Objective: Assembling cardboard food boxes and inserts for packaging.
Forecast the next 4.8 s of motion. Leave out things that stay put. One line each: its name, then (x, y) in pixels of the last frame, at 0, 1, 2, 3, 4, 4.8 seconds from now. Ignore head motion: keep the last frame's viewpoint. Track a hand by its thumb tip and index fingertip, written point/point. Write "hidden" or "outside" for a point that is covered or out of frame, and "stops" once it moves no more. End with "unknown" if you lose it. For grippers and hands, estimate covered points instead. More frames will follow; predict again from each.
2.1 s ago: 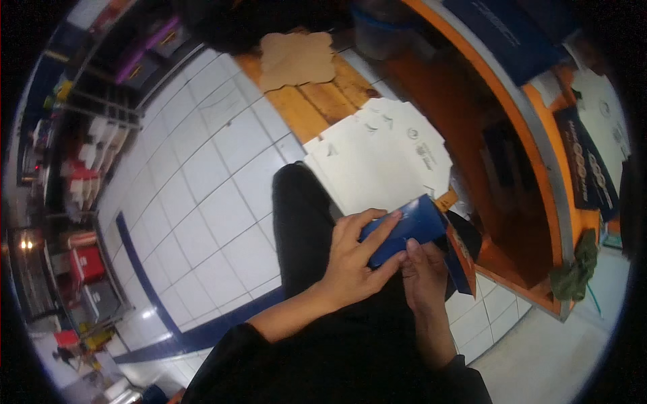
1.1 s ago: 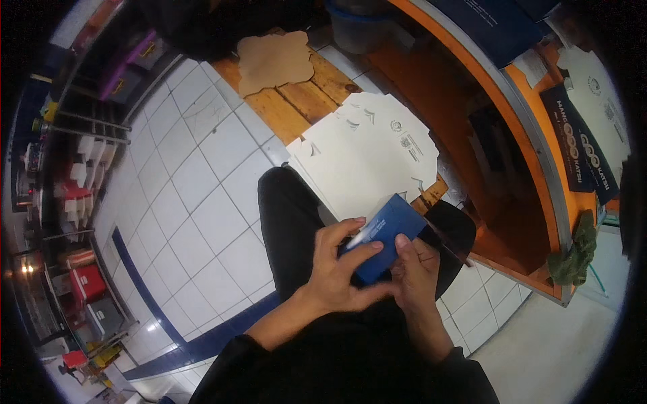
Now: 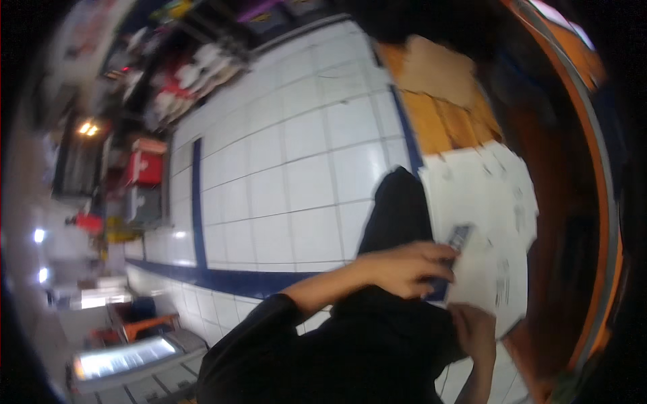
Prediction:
blue and white cardboard food box: (465, 271) (481, 277) (505, 261) hidden hidden hidden
blue and white cardboard food box: (475, 197) (475, 197) (475, 197) (475, 197) (473, 209) (498, 234)
left hand: (426, 291)/(448, 280) (436, 273)/(437, 267) (459, 290)/(468, 286) (460, 317)/(473, 310) (432, 241)/(425, 229) (443, 231)/(437, 214)
right hand: (457, 311)/(453, 309) (458, 313)/(460, 311) (478, 312)/(479, 304) unknown

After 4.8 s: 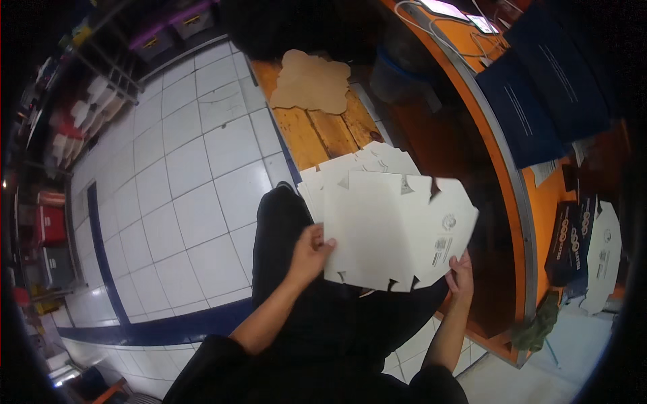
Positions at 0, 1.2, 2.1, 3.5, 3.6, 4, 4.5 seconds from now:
blue and white cardboard food box: (392, 230) (369, 230) (358, 218) (379, 218) (375, 221) (379, 239) (366, 214)
left hand: (334, 241)/(326, 226) (323, 221)/(325, 218) (318, 243)/(322, 238) (367, 280)/(371, 265) (358, 278)/(355, 247) (315, 211)/(304, 183) (305, 207)/(305, 206)
right hand: (451, 256)/(452, 238) (355, 271)/(364, 252) (353, 264)/(356, 239) (375, 275)/(388, 253) (393, 271)/(400, 251) (425, 263)/(421, 256) (400, 249)/(424, 234)

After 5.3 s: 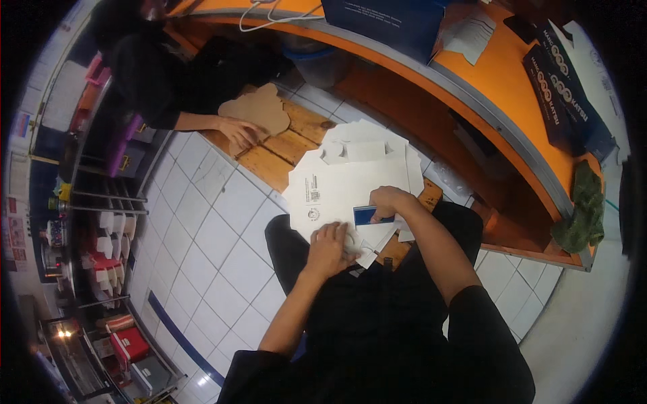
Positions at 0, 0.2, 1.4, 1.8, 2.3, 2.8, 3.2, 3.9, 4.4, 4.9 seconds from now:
blue and white cardboard food box: (354, 194) (354, 193) (356, 193) (356, 190) (354, 205) (387, 224) (367, 210) (367, 203) stops
left hand: (351, 251)/(340, 222) (348, 245)/(345, 221) (340, 220)/(338, 210) (306, 194)/(290, 198) (301, 215)/(307, 208) (363, 254)/(363, 243) (328, 237)/(325, 228) (271, 211)/(256, 203) (356, 251)/(350, 235) (375, 275)/(376, 266)
right hand: (374, 222)/(377, 212) (374, 223)/(377, 213) (397, 219)/(404, 193) (401, 188)/(422, 178) (404, 211)/(406, 193) (399, 203)/(400, 192) (392, 219)/(397, 204) (435, 206)/(447, 190) (396, 256)/(389, 225) (398, 229)/(402, 225)

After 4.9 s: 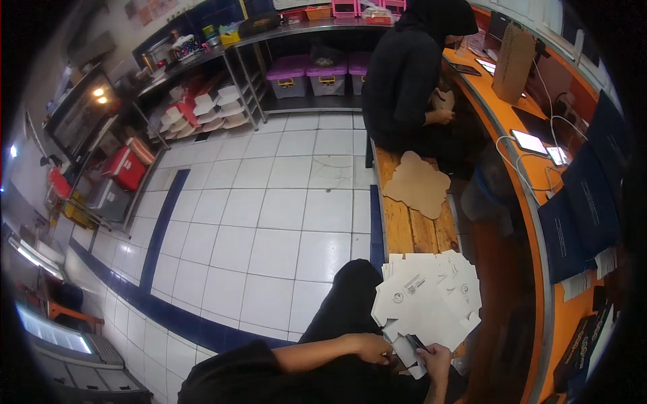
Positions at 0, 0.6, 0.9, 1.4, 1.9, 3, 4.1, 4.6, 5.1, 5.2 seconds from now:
blue and white cardboard food box: (425, 315) (432, 324) (432, 322) (432, 329) (434, 340) (438, 341) (441, 348) (435, 368) (432, 347) (430, 348)
left hand: (387, 364)/(389, 359) (417, 330)/(425, 316) (421, 335)/(427, 324) (414, 334)/(420, 326) (408, 345)/(418, 342) (406, 379)/(427, 362) (417, 367)/(436, 335) (387, 389)/(430, 341) (388, 347)/(405, 328) (380, 353)/(405, 342)
right hand: (421, 351)/(424, 351) (438, 352)/(435, 350) (428, 351)/(426, 347) (421, 352)/(422, 346) (413, 359)/(414, 351) (466, 348)/(456, 335) (434, 355)/(427, 348) (452, 370)/(444, 358) (391, 380)/(395, 371) (394, 379)/(394, 373)

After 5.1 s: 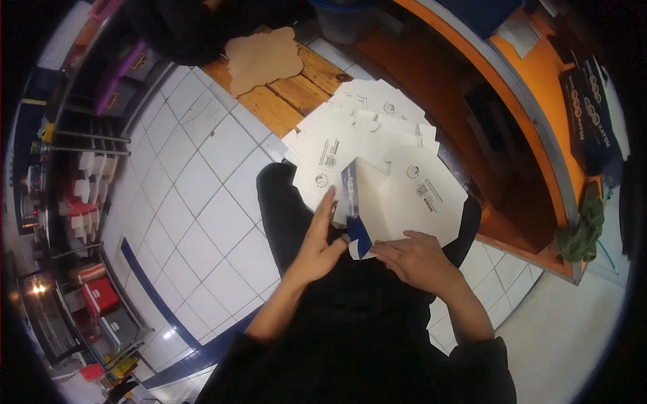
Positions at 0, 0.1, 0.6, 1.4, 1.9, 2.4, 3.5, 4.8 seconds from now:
blue and white cardboard food box: (389, 207) (386, 211) (386, 209) (382, 202) (388, 185) (383, 178) hidden hidden
blue and white cardboard food box: (354, 146) (354, 146) (354, 146) (354, 146) (354, 146) (354, 146) (373, 168) (363, 165)
left hand: (348, 236)/(348, 203) (345, 249)/(358, 220) (345, 234)/(356, 227) (344, 230)/(339, 223) (380, 236)/(376, 232) (386, 238)/(387, 233) (370, 227)/(368, 214) (349, 216)/(349, 211)
right hand: (385, 263)/(380, 251) (386, 259)/(381, 253) (383, 240)/(389, 237) (405, 247)/(410, 237) (414, 235)/(415, 234) (413, 209)/(413, 193) (616, 215)/(618, 214) (380, 235)/(387, 200)

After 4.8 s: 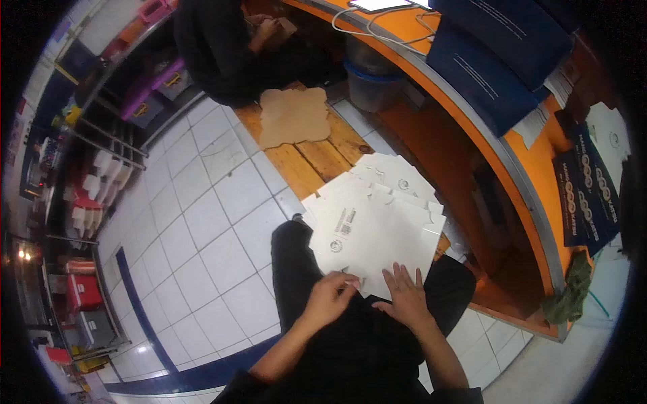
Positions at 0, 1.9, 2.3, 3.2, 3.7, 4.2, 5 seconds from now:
blue and white cardboard food box: (374, 240) (426, 287) (413, 286) (392, 296) (396, 297) (397, 293) (391, 290)
left hand: (355, 283)/(354, 278) (389, 309)/(397, 286) (387, 302)/(385, 271) (340, 303)/(358, 296) (341, 322)/(353, 316) (339, 300)/(340, 297) (345, 300)/(344, 293)
right hand: (379, 301)/(390, 271) (424, 278)/(405, 276) (402, 286)/(392, 291) (361, 348)/(365, 300) (375, 342)/(371, 327) (392, 310)/(399, 314) (395, 317)/(401, 313)

